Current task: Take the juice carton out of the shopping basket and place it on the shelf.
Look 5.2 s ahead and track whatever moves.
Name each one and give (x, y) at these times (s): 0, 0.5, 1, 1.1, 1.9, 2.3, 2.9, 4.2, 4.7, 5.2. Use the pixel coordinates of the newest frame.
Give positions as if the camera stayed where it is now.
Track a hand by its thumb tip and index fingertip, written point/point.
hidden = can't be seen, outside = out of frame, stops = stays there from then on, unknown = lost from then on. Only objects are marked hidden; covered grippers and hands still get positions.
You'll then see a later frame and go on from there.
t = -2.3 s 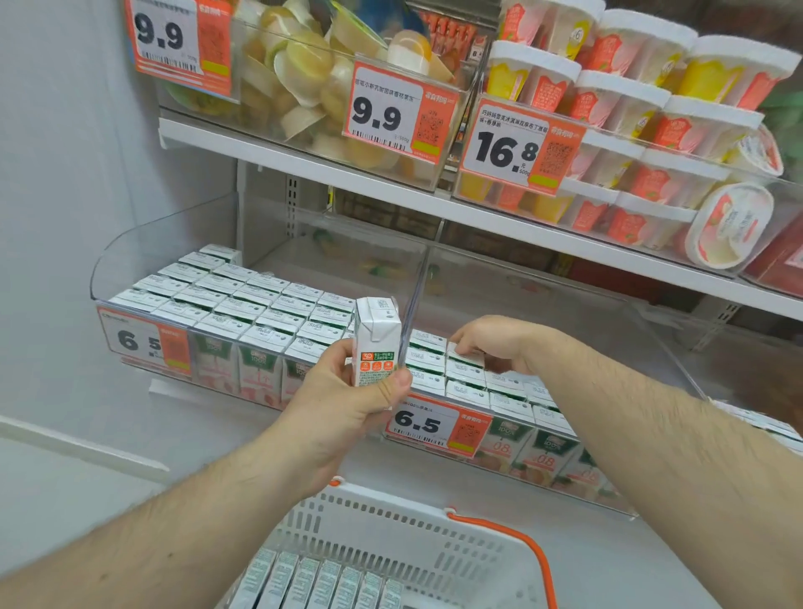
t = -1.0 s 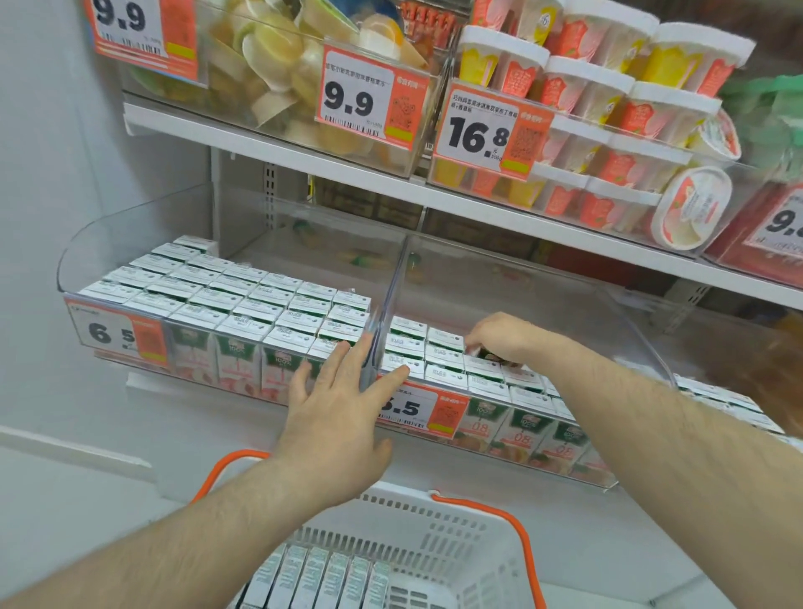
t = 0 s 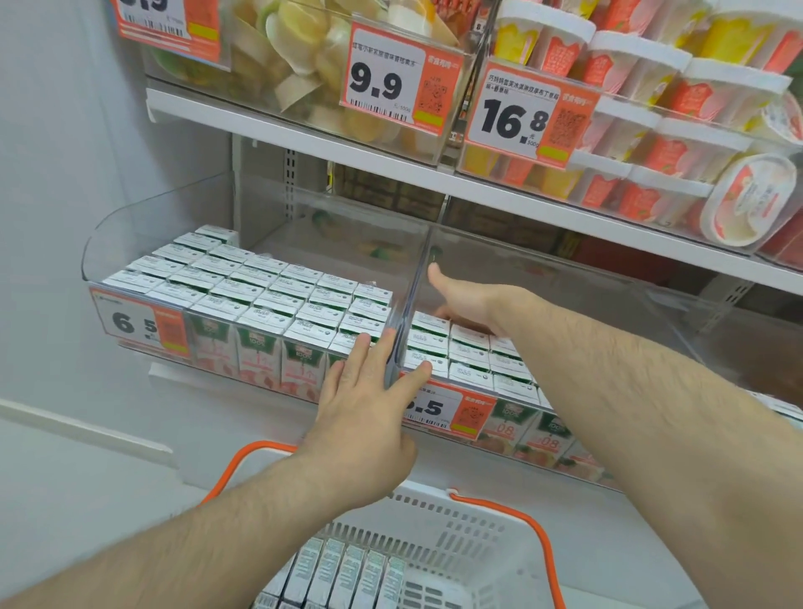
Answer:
white and green apple juice carton: hidden outside outside outside outside outside (453, 588) (586, 326) (547, 351) (543, 365)
white and green apple juice carton: hidden outside outside outside outside outside (439, 536) (512, 345) (496, 335) (497, 336)
white and green apple juice carton: hidden outside hidden hidden hidden outside (347, 550) (494, 427) (505, 436) (493, 435)
white and green apple juice carton: hidden outside outside (265, 607) outside outside (379, 552) (541, 407) (521, 362) (511, 362)
left hand: (406, 419)/(433, 346) (318, 509)/(316, 474) outside/(237, 608) outside/(228, 606) outside outside (366, 547)/(373, 539) (430, 368)/(487, 341) (461, 447)/(481, 379) (462, 433)/(481, 375)
right hand: (428, 262)/(432, 318) (348, 450)/(376, 491) outside outside outside outside (470, 601)/(430, 532) (595, 296)/(584, 284) (532, 345)/(532, 331) (530, 323)/(530, 344)

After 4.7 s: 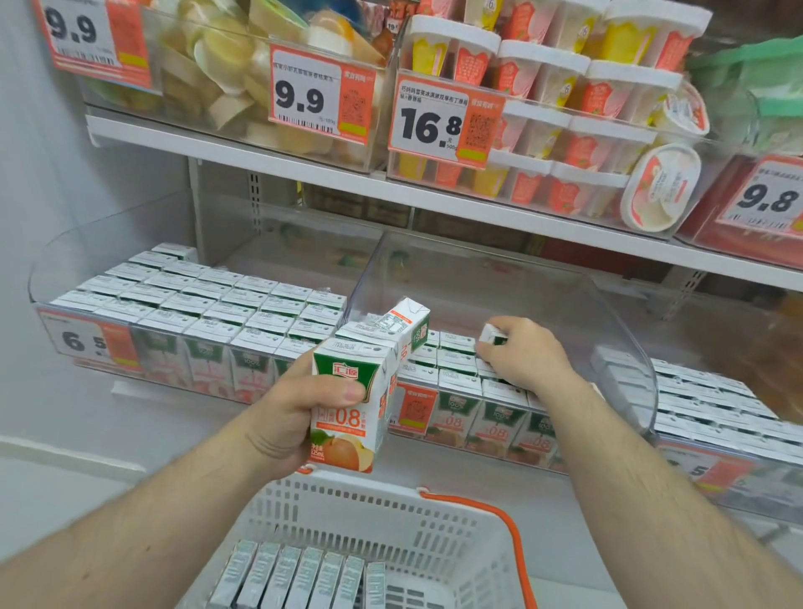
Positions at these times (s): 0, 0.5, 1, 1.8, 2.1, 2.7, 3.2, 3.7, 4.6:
white and green apple juice carton: (405, 326) (406, 327) (449, 323) (528, 362) stops
white and green apple juice carton: (349, 408) (344, 407) (361, 416) (395, 422) (408, 431) (548, 308) (573, 348) (568, 373) hidden
white and green apple juice carton: (383, 344) (377, 344) (413, 377) (396, 352) (384, 373) (389, 380) (401, 396) (401, 394) (430, 296)
left hand: (356, 431)/(403, 370) (358, 417)/(404, 367) (362, 442)/(426, 381) (420, 419)/(414, 357) (436, 425)/(410, 371) (417, 373)/(406, 350) (429, 395)/(416, 367) (433, 395)/(415, 366) (378, 362)/(377, 318)
right hand: (479, 339)/(482, 326) (473, 317)/(483, 339) (441, 315)/(437, 315) (510, 336)/(520, 346) (501, 314)/(526, 314) (568, 274)/(559, 278) (561, 333)/(575, 330) (555, 339)/(573, 360) (433, 277)/(439, 286)

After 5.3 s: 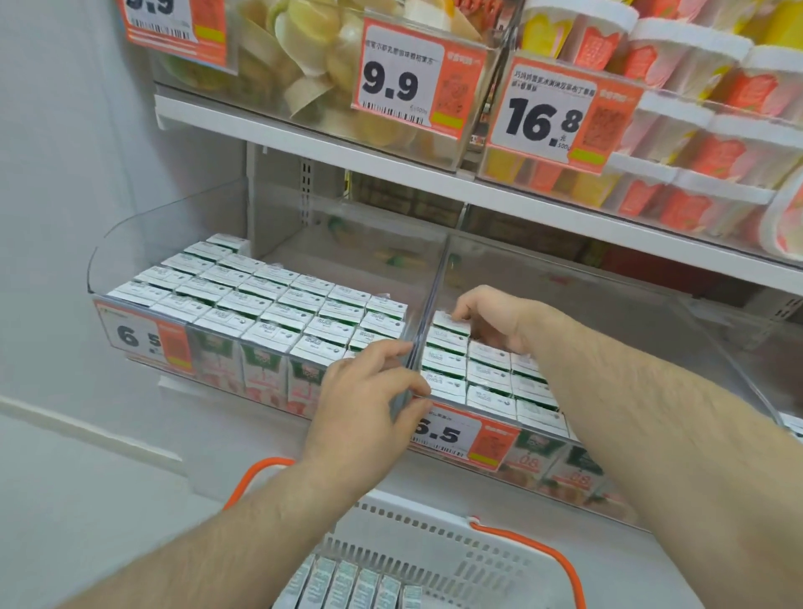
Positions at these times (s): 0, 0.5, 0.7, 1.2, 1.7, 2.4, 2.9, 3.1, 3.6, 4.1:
white and green peach juice carton: (364, 590) (364, 590) (364, 590) (364, 590) (364, 590) (364, 590) (364, 590) (373, 605) outside outside
white and green peach juice carton: (388, 594) (388, 594) (388, 594) (388, 594) (388, 594) (388, 594) (388, 594) (395, 602) outside outside
white and green peach juice carton: (412, 598) (412, 598) (412, 598) (412, 598) (412, 598) (412, 598) (411, 600) (418, 598) outside outside
left hand: (429, 406)/(429, 398) (428, 410)/(428, 399) (435, 422)/(426, 397) (442, 433)/(426, 397) (442, 426)/(428, 392) (341, 559)/(347, 543) (316, 556)/(322, 547) (314, 565)/(322, 556) (342, 605)/(360, 568) outside/(439, 552)
right hand: (451, 327)/(446, 339) (458, 298)/(468, 350) (466, 301)/(478, 370) (556, 311)/(561, 374) (587, 328)/(599, 358) outside/(407, 606) (345, 603)/(434, 591) outside/(431, 585) outside (414, 583)/(390, 608)

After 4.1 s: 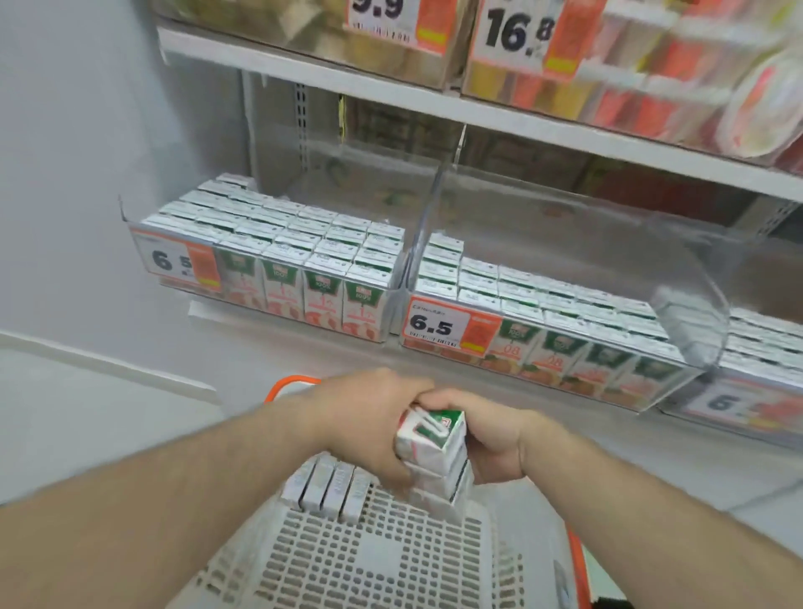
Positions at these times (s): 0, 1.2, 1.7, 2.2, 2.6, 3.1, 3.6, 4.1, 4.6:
white and green peach juice carton: (430, 436) (306, 145) (257, 188) (276, 192) hidden hidden hidden hidden hidden
white and green peach juice carton: (437, 471) (169, 155) (170, 164) (177, 162) (241, 193) (302, 150) (295, 197) stops
white and green peach juice carton: (444, 500) (92, 139) (97, 143) (102, 143) (167, 153) (163, 172) (160, 173) (153, 170) (167, 157)
left hand: (417, 472)/(436, 412) (187, 160)/(178, 149) (176, 166)/(160, 157) (191, 165)/(178, 152) (254, 199)/(259, 175) (223, 181)/(219, 178) (216, 181)/(215, 175) (198, 176)/(215, 178) (215, 193)/(222, 190)
right hand: (415, 416)/(399, 447) (287, 141)/(326, 141) (245, 182)/(274, 205) (270, 189)/(288, 202) (230, 183)/(225, 164) (301, 160)/(305, 146) (302, 200)/(300, 197) (224, 145)/(250, 182) (233, 131)/(245, 154)

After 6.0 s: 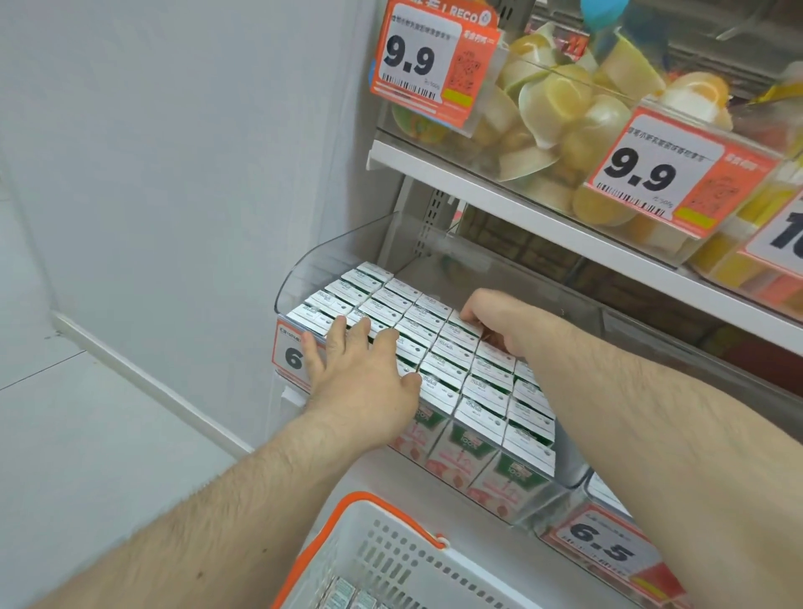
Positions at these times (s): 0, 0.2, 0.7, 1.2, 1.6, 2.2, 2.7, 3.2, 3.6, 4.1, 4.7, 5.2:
white and green peach juice carton: hidden hidden outside outside outside outside outside outside outside (627, 544) (595, 368) (512, 321)
white and green peach juice carton: hidden hidden outside outside outside outside outside outside outside (594, 572) (489, 395) (424, 291)
pair of peach juice cartons: (344, 596) (344, 596) (344, 596) outside outside outside (434, 567) (482, 525) (470, 561) (451, 559) (440, 440) (420, 361)
left hand: (415, 361)/(392, 318) (416, 363)/(398, 315) (428, 544)/(425, 535) outside/(354, 608) outside/(376, 588) outside (474, 606)/(500, 571) (563, 599)/(609, 516) (565, 598)/(573, 543) (588, 489)/(576, 513) (443, 324)/(485, 392) (400, 272)/(440, 278)
right hand: (474, 327)/(471, 322) (465, 317)/(466, 327) (477, 492)/(473, 499) outside outside/(380, 600) outside outside outside/(665, 578) outside/(603, 495) (596, 599)/(532, 421) (630, 320)/(557, 347) (508, 296)/(504, 316)

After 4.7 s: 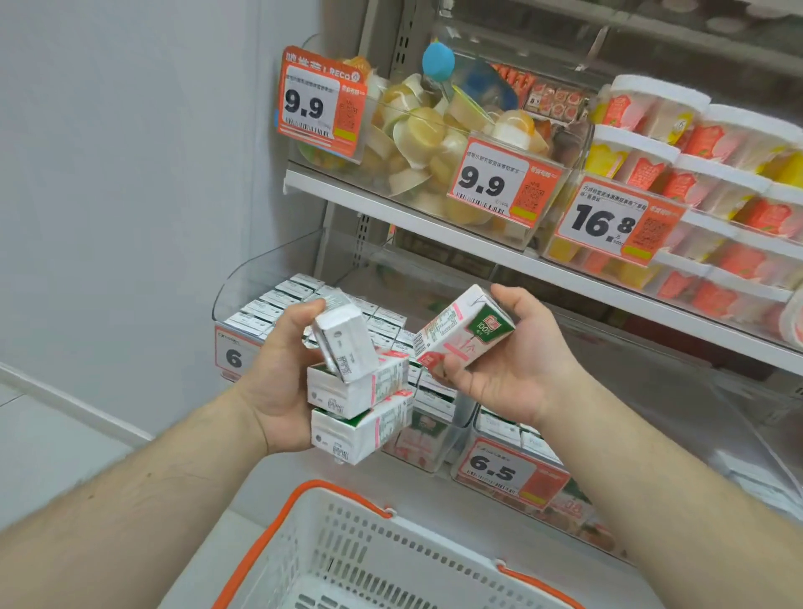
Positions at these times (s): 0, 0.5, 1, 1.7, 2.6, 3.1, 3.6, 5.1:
white and green peach juice carton: (463, 330) (426, 310) (420, 331) hidden hidden (414, 327) (414, 327) hidden
white and green peach juice carton: (344, 337) (297, 276) (309, 282) (352, 309) (429, 306) (443, 328) (452, 343) (438, 335)
pair of peach juice cartons: (360, 407) (328, 331) (329, 336) (336, 381) (307, 354) (317, 341) (338, 349) (337, 326)
left hand: (332, 303)/(370, 351) (286, 266)/(340, 274) (296, 278)/(352, 288) (352, 298)/(387, 330) (325, 322)/(331, 315) (325, 322)/(329, 305) (345, 333)/(354, 317) (345, 304)/(329, 285)
right hand: (479, 291)/(434, 318) (418, 290)/(419, 307) (417, 326)/(413, 340) (403, 313)/(357, 259) (416, 305)/(448, 303) unknown

